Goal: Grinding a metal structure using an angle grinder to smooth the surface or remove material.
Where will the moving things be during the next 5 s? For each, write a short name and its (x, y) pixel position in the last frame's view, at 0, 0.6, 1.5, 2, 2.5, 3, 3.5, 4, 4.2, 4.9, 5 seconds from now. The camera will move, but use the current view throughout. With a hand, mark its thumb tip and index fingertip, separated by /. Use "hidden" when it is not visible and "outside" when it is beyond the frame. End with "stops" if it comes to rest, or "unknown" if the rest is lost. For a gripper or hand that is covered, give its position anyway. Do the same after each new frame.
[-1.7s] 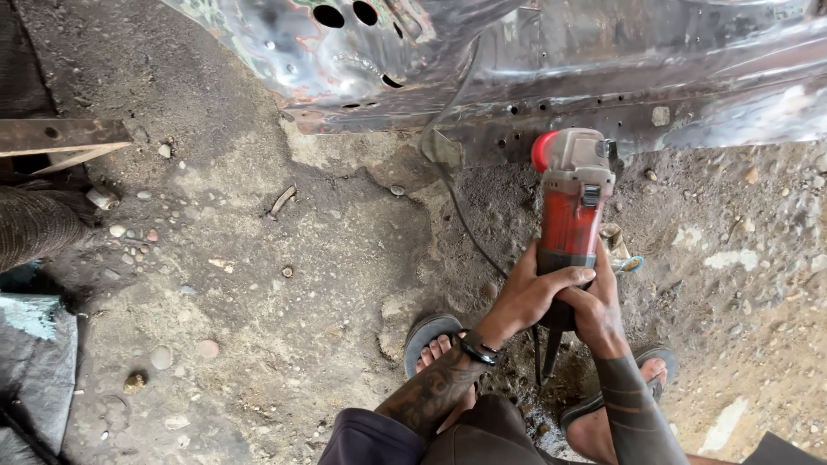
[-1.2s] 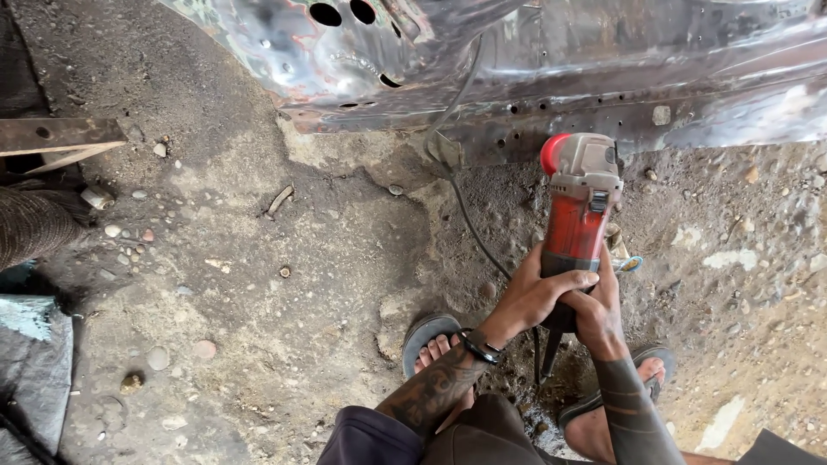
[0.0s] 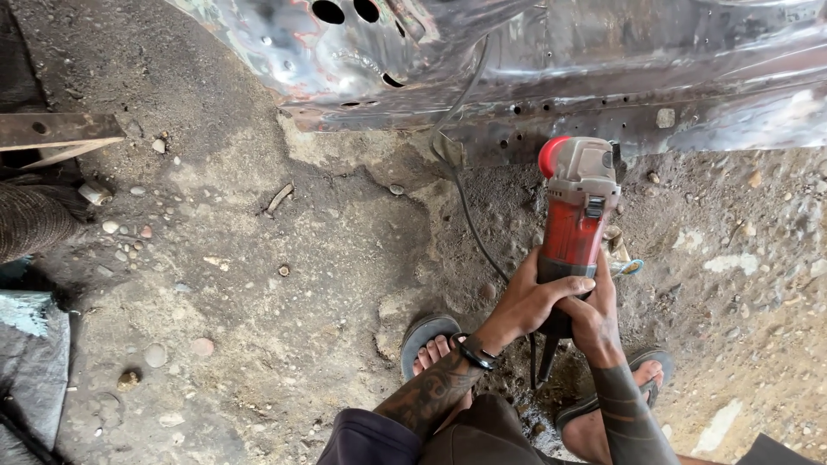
red and gray angle grinder: (572, 234) (573, 238) (578, 240) (576, 237) (590, 249) (594, 233) (597, 225) (596, 223) stops
left hand: (597, 285)/(573, 259) (596, 289)/(571, 263) (598, 292)/(573, 268) (599, 290)/(576, 262) (618, 301)/(589, 270) (625, 285)/(593, 258) (626, 275)/(599, 254) (622, 272)/(597, 248) stops
right hand: (554, 294)/(561, 240) (556, 299)/(564, 249) (559, 297)/(567, 246) (559, 296)/(567, 245) (573, 311)/(580, 260) (577, 297)/(587, 243) (579, 287)/(587, 236) (580, 284)/(583, 237) stops

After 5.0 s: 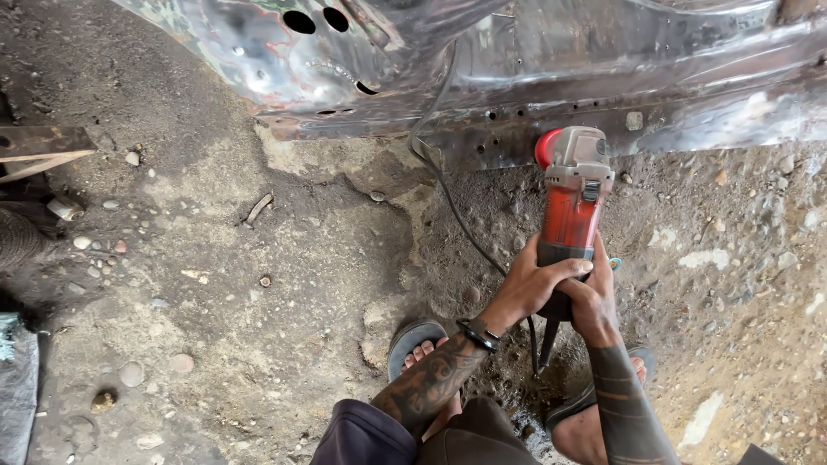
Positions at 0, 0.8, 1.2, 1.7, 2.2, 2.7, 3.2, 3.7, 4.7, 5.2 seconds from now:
red and gray angle grinder: (570, 218) (578, 222) (577, 215) (564, 229) (561, 227) (563, 224) (563, 232) (554, 230) (545, 228) (502, 238)
left hand: (597, 263)/(574, 244) (598, 269)/(575, 249) (599, 262)/(576, 242) (589, 278)/(568, 255) (582, 276)/(563, 256) (581, 273)/(565, 254) (582, 281)/(566, 263) (575, 277)/(559, 252) (571, 277)/(550, 249) (524, 290)/(507, 258)
right hand: (557, 279)/(558, 236) (561, 283)/(564, 241) (558, 274)/(563, 231) (551, 290)/(556, 241) (548, 289)/(555, 236) (549, 281)/(554, 236) (547, 290)/(565, 234) (540, 290)/(560, 228) (532, 288)/(537, 231) (487, 304)/(502, 231)

